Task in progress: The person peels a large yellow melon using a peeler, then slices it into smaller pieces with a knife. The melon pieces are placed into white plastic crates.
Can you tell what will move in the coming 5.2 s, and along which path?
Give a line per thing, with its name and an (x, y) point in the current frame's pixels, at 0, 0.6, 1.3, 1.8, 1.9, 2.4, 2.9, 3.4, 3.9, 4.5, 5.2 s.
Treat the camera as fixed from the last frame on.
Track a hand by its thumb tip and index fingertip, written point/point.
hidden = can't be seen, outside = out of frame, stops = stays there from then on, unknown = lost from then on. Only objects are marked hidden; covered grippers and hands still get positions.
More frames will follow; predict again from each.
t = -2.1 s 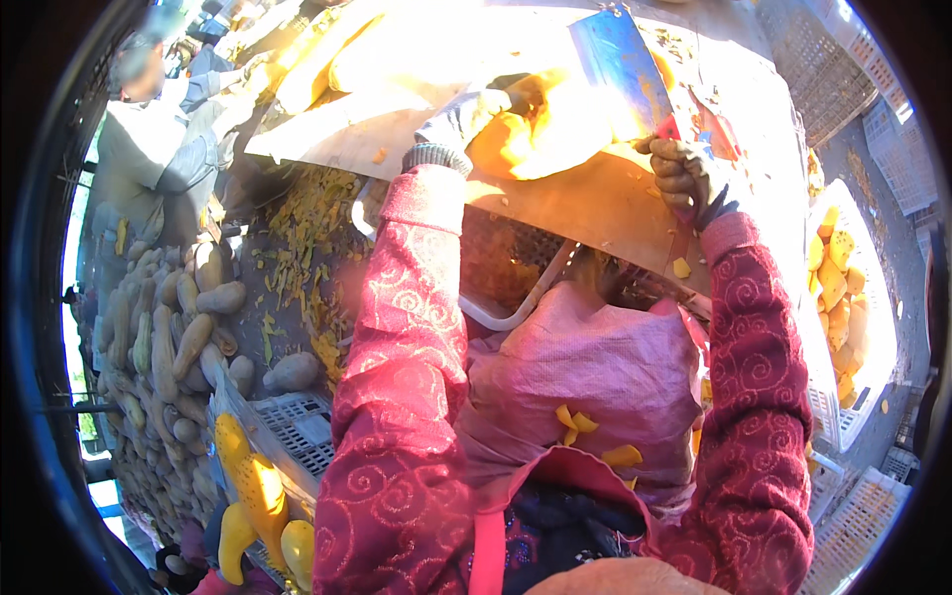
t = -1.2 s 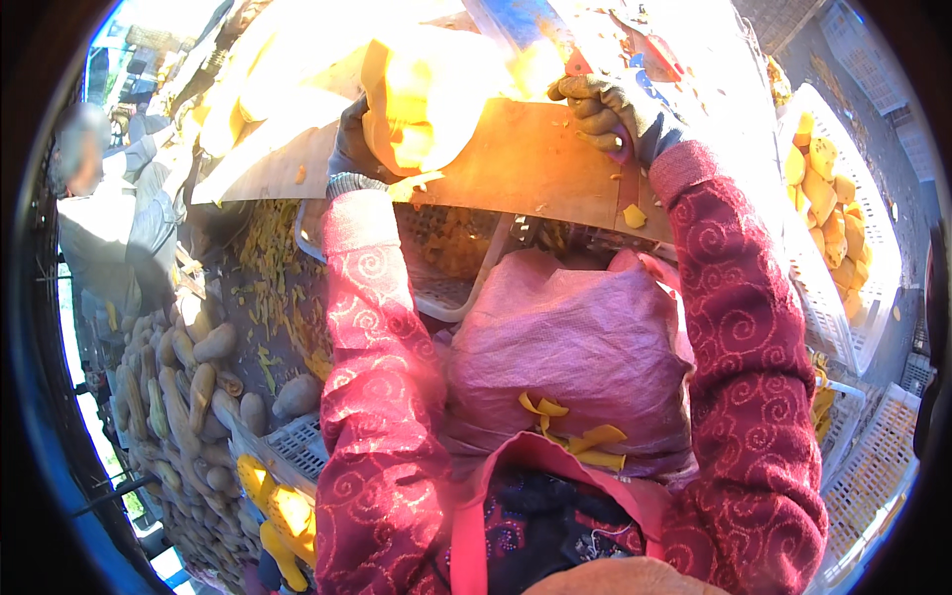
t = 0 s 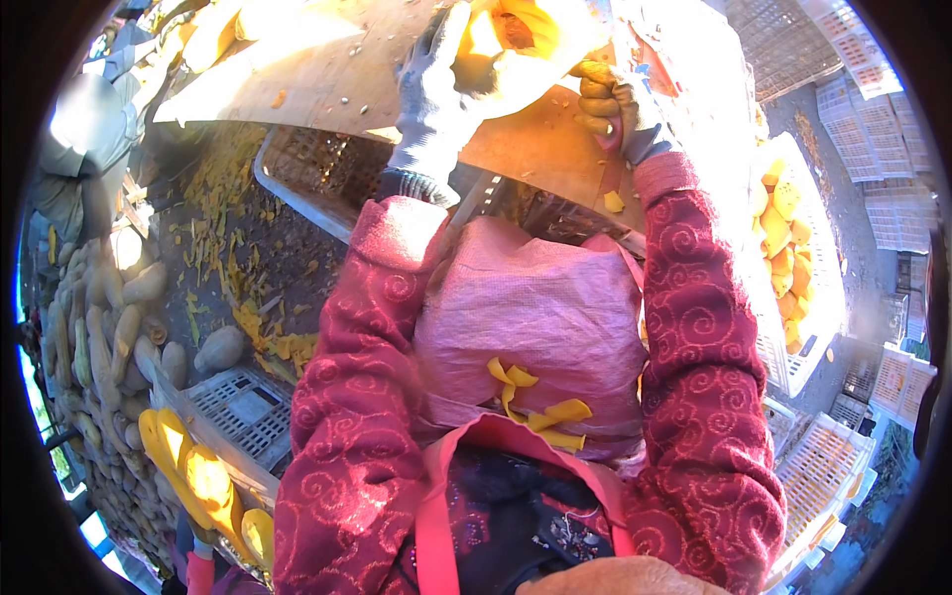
cleaver with red handle: (602, 30) (596, 11) (563, 54) (537, 44) (567, 34) (554, 47) (539, 61) (552, 35) (562, 37) (562, 28) (558, 43)
large peeled yellow melon piece: (521, 54) (519, 30) (496, 29) (513, 44) (528, 35) (512, 59) (493, 54) (461, 59) (428, 50) (467, 50) (446, 64)
left hand: (490, 67)/(459, 13) (492, 42)/(458, 4) (497, 32)/(450, 4) (516, 38)/(478, 16) (525, 24)/(489, 11) (512, 5)/outside (489, 4)/outside (443, 12)/(445, 17) (374, 36)/(380, 20) (421, 15)/(385, 11) (412, 71)/(363, 34)
right hand: (595, 64)/(589, 78) (589, 66)/(574, 75) (584, 154)/(595, 160) (577, 115)/(582, 125) (578, 120)/(595, 136) (563, 98)/(579, 104) (552, 121)/(573, 131) (540, 84)/(553, 93) (563, 80)/(557, 89) (560, 75)/(557, 92) (554, 68)/(557, 88)

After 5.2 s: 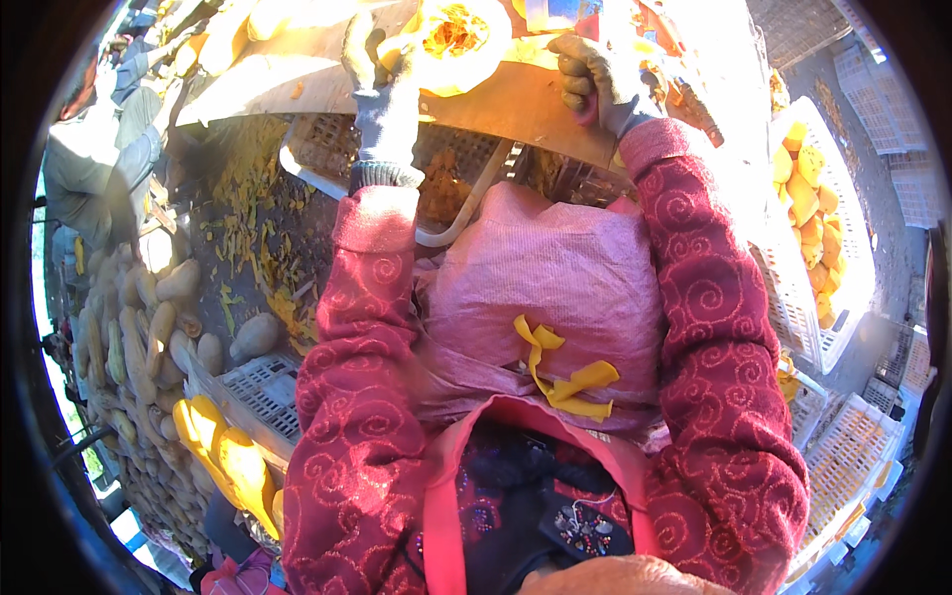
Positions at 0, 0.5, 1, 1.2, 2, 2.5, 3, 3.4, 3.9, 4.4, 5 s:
cleaver with red handle: (562, 13) (576, 7) outside (509, 12) (445, 38) (456, 21) (458, 23) (455, 27) (463, 42) (497, 16) (687, 2)
large peeled yellow melon piece: (455, 42) (491, 38) (484, 27) (487, 29) (477, 25) (481, 21) (464, 32) (465, 32) (472, 33) (459, 47) (438, 46)
yellow melon half with seeds: (519, 7) (519, 7) (519, 7) (519, 7) (519, 7) (519, 7) (519, 7) (519, 7) (519, 7) (494, 11) (494, 27)
small yellow melon end piece: hidden hidden hidden hidden hidden hidden hidden hidden (514, 16) (581, 13) (581, 13)
left hand: (423, 50)/(371, 21) (474, 54)/(415, 35) (470, 54)/(409, 30) (476, 56)/(426, 28) (486, 40)/(441, 24) (489, 40)/(445, 14) (489, 54)/(442, 44) (488, 48)/(441, 24) (505, 44)/(440, 18) (437, 55)/(408, 45) (425, 51)/(403, 42)
right hand: (562, 38)/(567, 57) (566, 40)/(571, 56) (557, 61)/(564, 74) (547, 91)/(561, 106) (510, 76)/(526, 92) (491, 54)/(510, 59) (494, 48)/(500, 51) (499, 52)/(529, 54) (530, 80)/(547, 80) (517, 45)/(549, 51) (703, 43)/(715, 57)

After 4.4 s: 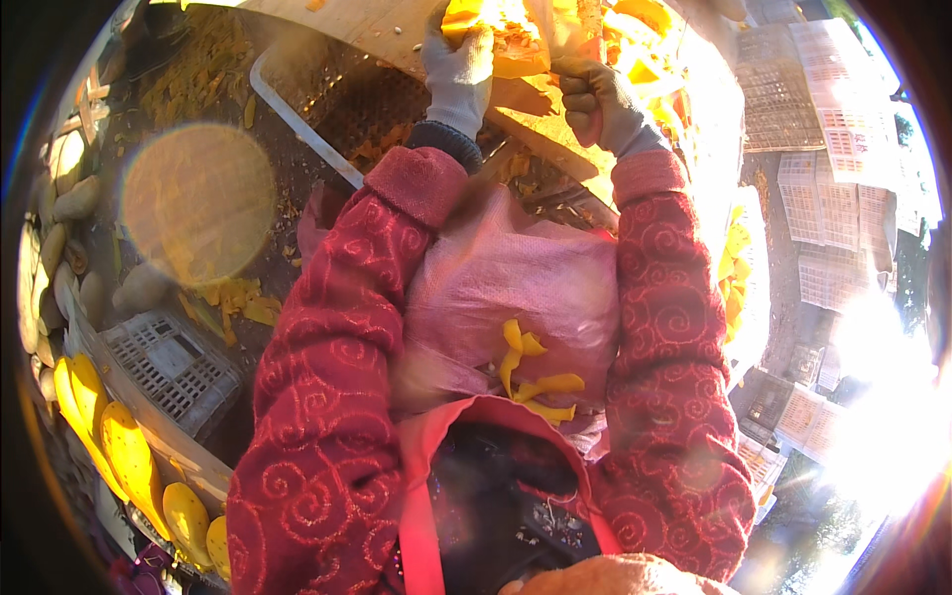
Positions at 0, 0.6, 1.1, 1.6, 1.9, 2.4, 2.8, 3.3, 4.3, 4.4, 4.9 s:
cleaver with red handle: (573, 30) (730, 103) (701, 121) (713, 127) stops
metal scooping spoon: hidden (660, 143) (660, 143) (660, 143) (666, 151) (632, 94) (563, 37) (559, 9) (560, 50) (550, 54) (537, 38)
left hand: (471, 31)/(446, 7) (471, 22)/(452, 3) (470, 23)/(452, 7) (475, 21)/(460, 10) (473, 20)/(457, 15) (473, 28)/(458, 10) (469, 29)/(443, 3) (486, 33)/(476, 6) (479, 37)/outside (480, 40)/outside (478, 55)/outside
right hand: (560, 59)/(588, 79) (718, 133)/(716, 143) (694, 168)/(703, 169) (649, 169)/(661, 173) (644, 176)/(657, 174) (636, 132)/(618, 129) (543, 44)/(538, 65) (532, 43)/(541, 32) (566, 73)/(539, 87) (557, 76)/(531, 99) (538, 53)/(520, 86)

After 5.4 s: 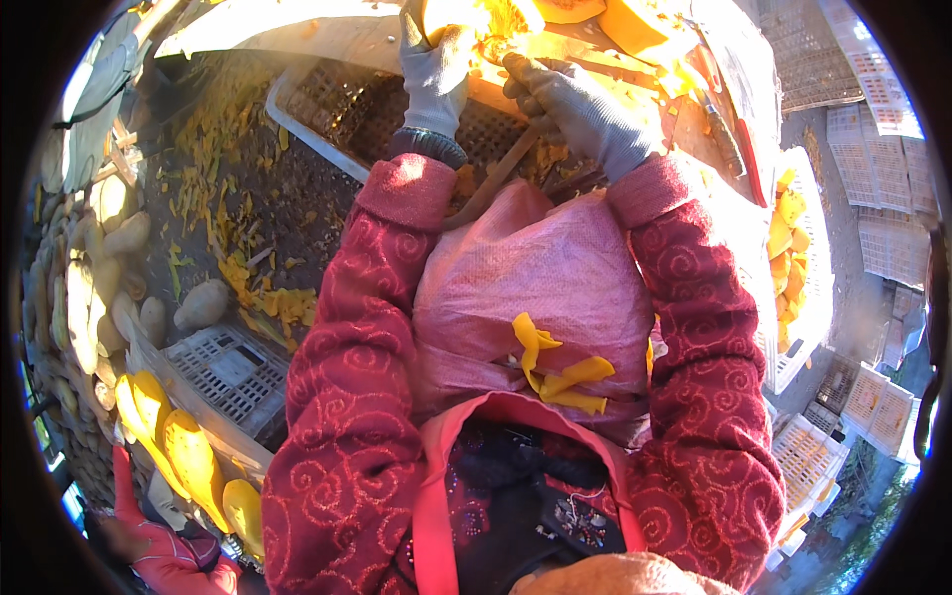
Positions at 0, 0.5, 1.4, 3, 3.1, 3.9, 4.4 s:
metal scooping spoon: (495, 45) (480, 17) (493, 18) (499, 60) (501, 60) (516, 53) (492, 38)
large peeled yellow melon piece: (479, 21) (476, 14) (486, 22) (499, 41) (502, 40) (512, 37) (501, 28)
left hand: (450, 51)/(445, 35) (470, 26)/outside (481, 38)/outside (483, 28)/outside (480, 27)/outside (483, 33)/(463, 18) (481, 41)/(469, 47)
right hand: (514, 60)/(508, 90) (510, 19)/(508, 61) (504, 18)/(508, 60) (508, 79)/(497, 106) (511, 81)/(504, 108) (523, 92)/(519, 98) (496, 47)/(503, 82)

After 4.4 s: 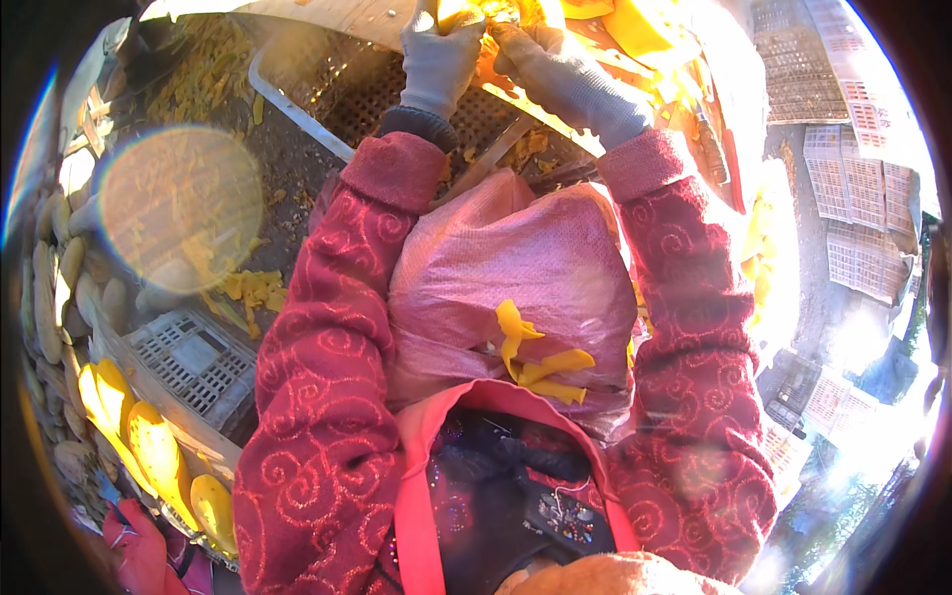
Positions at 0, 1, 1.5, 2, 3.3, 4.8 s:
metal scooping spoon: (494, 21) (528, 41) (482, 40) (489, 40) (482, 49) (501, 38)
large peeled yellow melon piece: (498, 13) (462, 25) (470, 25) (475, 26) (485, 27) (467, 21)
left hand: (476, 24)/(463, 29) (458, 8)/outside outside (449, 9)/outside (461, 16)/(444, 0) (436, 13)/outside
right hand: (499, 31)/(499, 67) (533, 78)/(525, 91) (485, 55)/(485, 93) (499, 51)/(494, 82) (484, 63)/(477, 85) (506, 49)/(489, 79)

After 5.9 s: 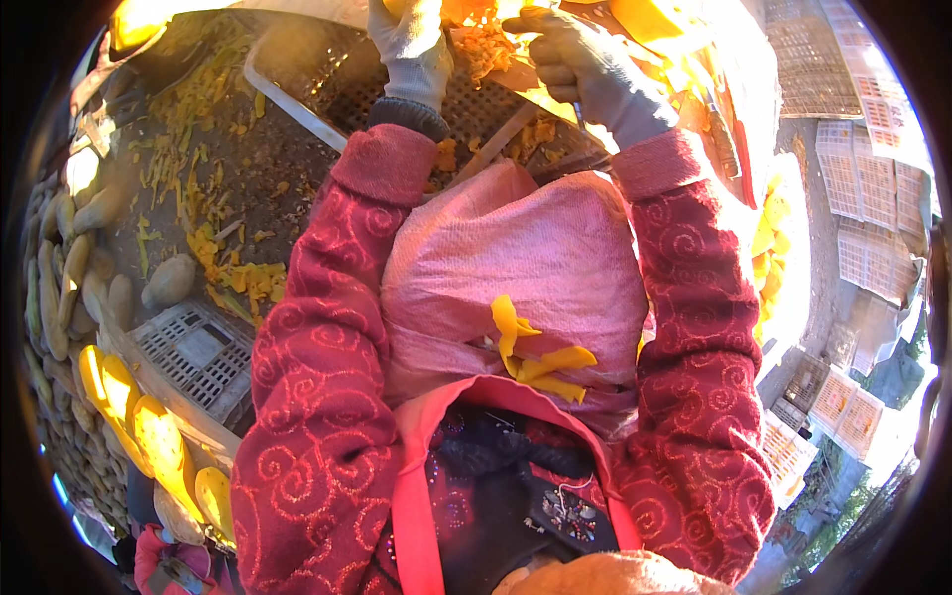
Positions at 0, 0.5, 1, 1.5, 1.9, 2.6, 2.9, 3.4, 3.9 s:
metal scooping spoon: (506, 18) (492, 12) (595, 2) (607, 1) (637, 17) (722, 68) (710, 75) (709, 67) (729, 135)
large peeled yellow melon piece: (454, 9) (449, 6) outside outside outside outside outside outside (705, 81)
left hand: outside outside outside outside outside outside outside outside (640, 2)/(667, 21)
right hand: (546, 21)/(509, 24) (502, 29)/(477, 32) (574, 33)/(553, 29) (587, 33)/(565, 37) (618, 27)/(593, 30) (687, 65)/(654, 69) (683, 82)/(649, 81) (658, 76)/(649, 62) (720, 118)/(699, 129)

